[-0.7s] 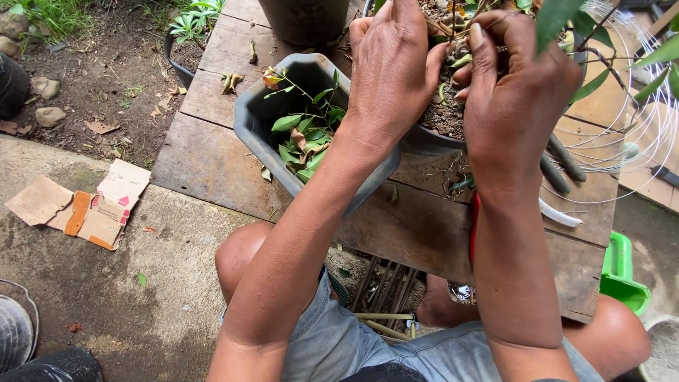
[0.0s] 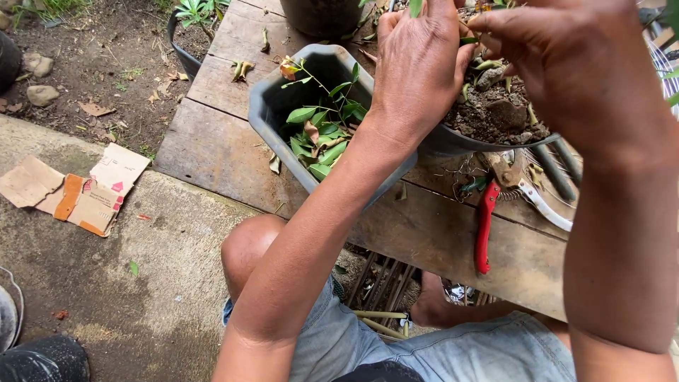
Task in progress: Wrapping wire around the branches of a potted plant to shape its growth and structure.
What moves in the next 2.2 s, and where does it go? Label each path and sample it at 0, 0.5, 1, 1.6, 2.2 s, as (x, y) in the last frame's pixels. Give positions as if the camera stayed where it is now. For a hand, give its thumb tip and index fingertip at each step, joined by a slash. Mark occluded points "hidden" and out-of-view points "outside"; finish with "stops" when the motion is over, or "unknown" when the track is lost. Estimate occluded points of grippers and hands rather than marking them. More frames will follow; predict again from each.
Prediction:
thin bonsai training wire: (467, 21) (463, 17) (470, 19) (479, 22) (483, 18)
left hand: (471, 46)/outside (473, 49)/(457, 6) (463, 43)/(465, 9) (476, 32)/(468, 8) (480, 33)/(473, 16)
right hand: (487, 35)/(471, 24) (493, 18)/(451, 20) outside/(510, 32) (488, 2)/outside (490, 7)/(497, 16)

